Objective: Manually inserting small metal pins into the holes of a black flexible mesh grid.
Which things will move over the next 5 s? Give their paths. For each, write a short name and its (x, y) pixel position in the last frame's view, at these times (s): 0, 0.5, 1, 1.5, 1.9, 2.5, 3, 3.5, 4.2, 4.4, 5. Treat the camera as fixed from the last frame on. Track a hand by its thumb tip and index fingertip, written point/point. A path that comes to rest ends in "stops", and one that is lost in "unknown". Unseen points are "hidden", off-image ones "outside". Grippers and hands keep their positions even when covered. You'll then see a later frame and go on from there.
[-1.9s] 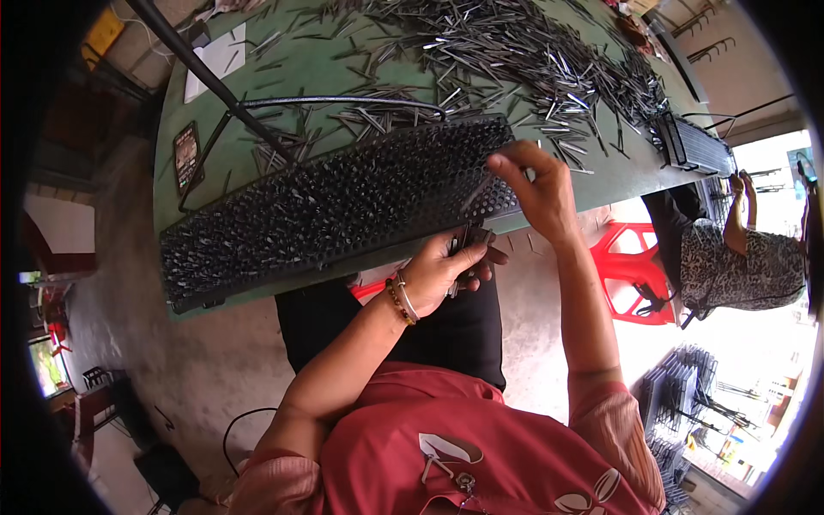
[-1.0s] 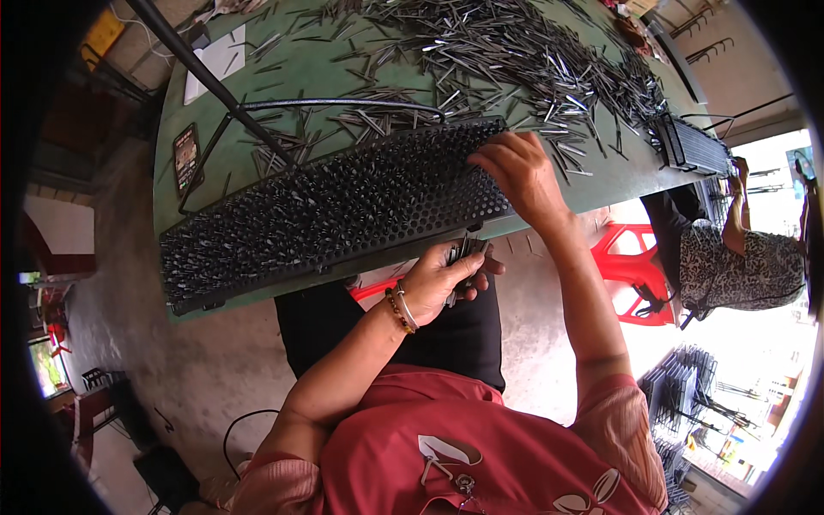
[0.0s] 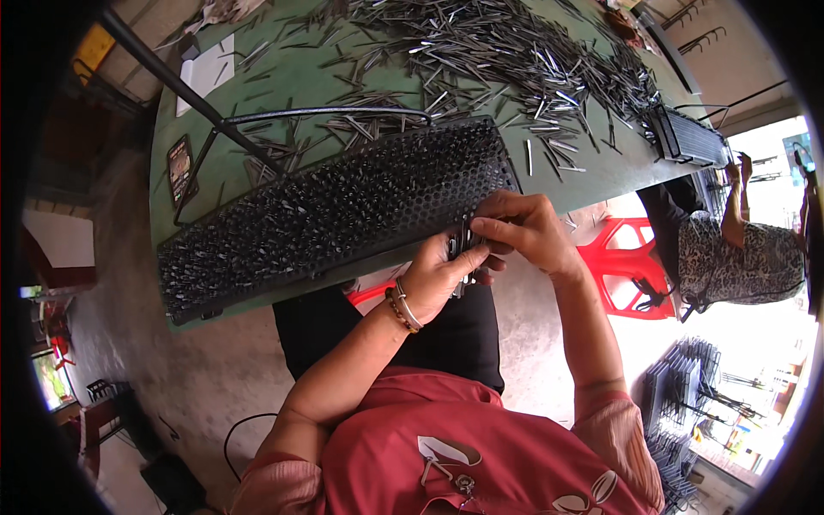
bundle of metal pins: (460, 255) (460, 263) (449, 263) (439, 266) (431, 276) (424, 280) (424, 262) (420, 268) (426, 271) stops
left hand: (485, 245)/(496, 239) (479, 251)/(489, 244) (472, 253)/(481, 240) (458, 253)/(467, 242) (447, 254)/(462, 248) (421, 256)/(452, 236) (447, 250)/(455, 246) (435, 249)/(447, 247) (441, 254)/(455, 253) stops
right hand: (480, 225)/(479, 223) (492, 154)/(490, 144) (488, 176)/(492, 157) (468, 216)/(467, 215) (442, 172)/(440, 166) (447, 212)/(445, 210) (449, 228)/(444, 222) (455, 190)/(452, 184) (439, 193)/(434, 182) stops

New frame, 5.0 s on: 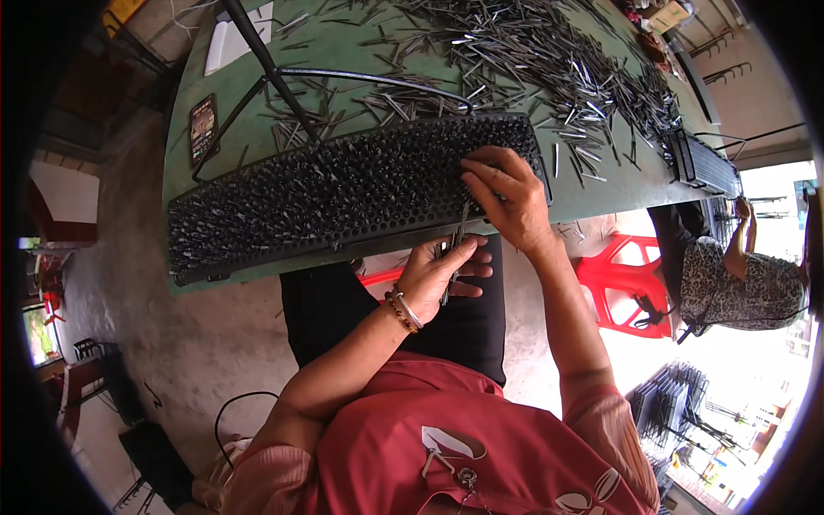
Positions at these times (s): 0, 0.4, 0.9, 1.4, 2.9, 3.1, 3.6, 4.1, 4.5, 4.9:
bundle of metal pins: (451, 255) (448, 255) (448, 265) (447, 259) (449, 277) (452, 276) (451, 276) (454, 279) (444, 275) (446, 274)
left hand: (472, 240)/(482, 243) (472, 236)/(483, 239) (461, 241)/(478, 240) (459, 239)/(476, 237) (463, 265)/(483, 247) (465, 268)/(486, 251) (468, 264)/(489, 245) (465, 275)/(486, 250) stops
right hand: (473, 177)/(470, 162) (476, 191)/(471, 179) (448, 192)/(443, 172) (466, 204)/(466, 192) (465, 191)/(461, 177) (466, 194)/(462, 181) (466, 232)/(465, 225) (462, 181)/(460, 170) (442, 201)/(437, 191) (448, 197)/(447, 186)

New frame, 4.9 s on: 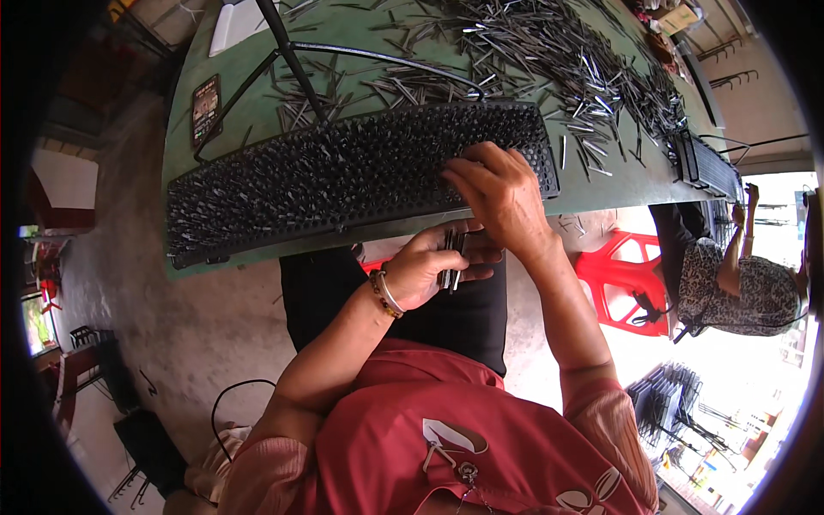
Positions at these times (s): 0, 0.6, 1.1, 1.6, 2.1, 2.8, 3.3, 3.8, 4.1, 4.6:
bundle of metal pins: (452, 260) (449, 268) (452, 264) (449, 261) (447, 264) (448, 243) (446, 265) (447, 268) (449, 269) (445, 260)
left hand: (465, 261)/(486, 228) (461, 264)/(487, 215) (471, 245)/(491, 227) (466, 229)/(487, 236) (468, 231)/(486, 234) (467, 230)/(477, 236) (454, 253)/(477, 234) (455, 257)/(477, 232) (458, 258)/(481, 233) (461, 254)/(476, 211)
right hand: (457, 182)/(457, 170) (468, 231)/(468, 221) (476, 222)/(476, 221) (477, 211)/(471, 213) (485, 195)/(480, 192) (476, 197)/(475, 192) (470, 171)/(472, 160) (466, 185)/(463, 165) (470, 187)/(458, 166) (490, 208)/(484, 191)

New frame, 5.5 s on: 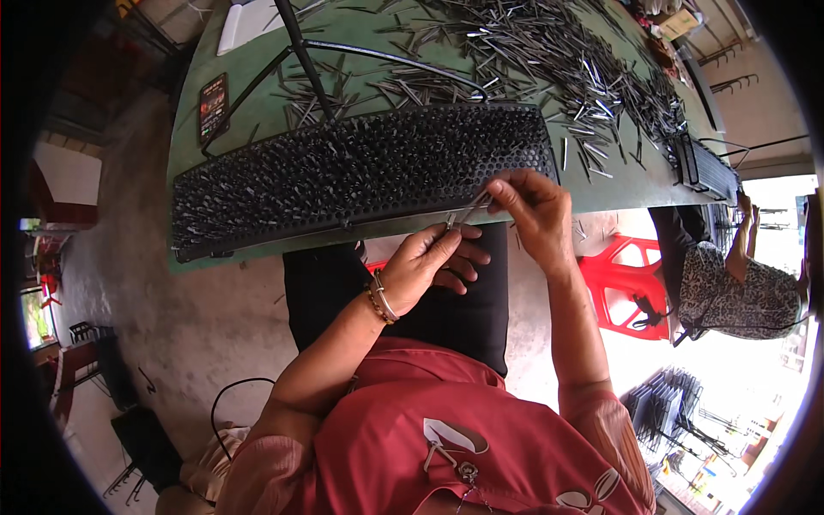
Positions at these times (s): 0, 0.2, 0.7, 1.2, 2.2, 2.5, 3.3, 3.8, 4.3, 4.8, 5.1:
right hand: (492, 186)/(488, 187) (483, 170)/(482, 163) (470, 182)/(468, 171) (463, 192)/(461, 182) (500, 182)/(500, 172) (485, 180)/(484, 167) (549, 135)/(550, 131) (547, 129)/(549, 122) stops

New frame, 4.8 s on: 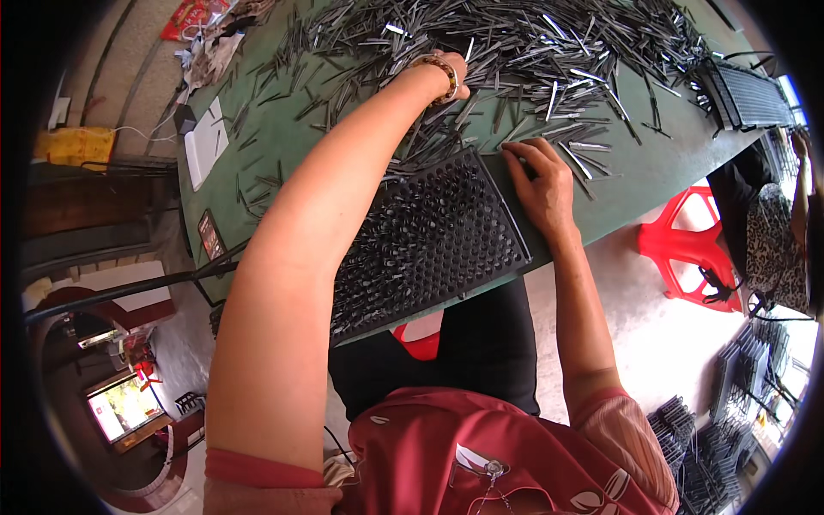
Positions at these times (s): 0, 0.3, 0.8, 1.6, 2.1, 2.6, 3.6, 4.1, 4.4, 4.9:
bundle of metal pins: hidden hidden (383, 14) (428, 23) (493, 69) (494, 305) (460, 318) (471, 316) stops
left hand: (463, 93)/(443, 74) (450, 95)/(440, 68) (401, 35)/(392, 44) (448, 16)/(438, 22) (526, 54)/(520, 79) (517, 302)/(522, 304) (475, 320)/(486, 307) (486, 330)/(497, 314) (492, 331)/(503, 313) (492, 320)/(501, 311)
right hand: (511, 154)/(510, 145) (510, 154)/(509, 145) (511, 156)/(510, 147) (507, 156)/(506, 146) (581, 114)/(547, 103) (524, 260)/(498, 245) (461, 227)/(454, 209) (466, 283)/(473, 272) (469, 293)/(479, 279) (498, 198)/(499, 186)

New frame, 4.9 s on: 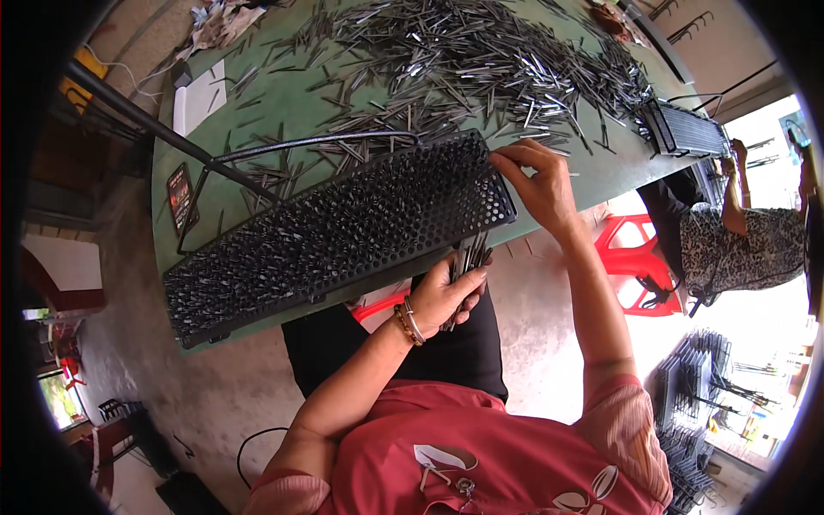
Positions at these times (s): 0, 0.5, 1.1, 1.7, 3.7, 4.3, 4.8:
right hand: (499, 161)/(499, 155) (485, 171)/(485, 163) (485, 173)/(485, 163) (501, 186)/(497, 195) (488, 162)/(484, 149) (487, 226)/(486, 225) (486, 172)/(484, 159)

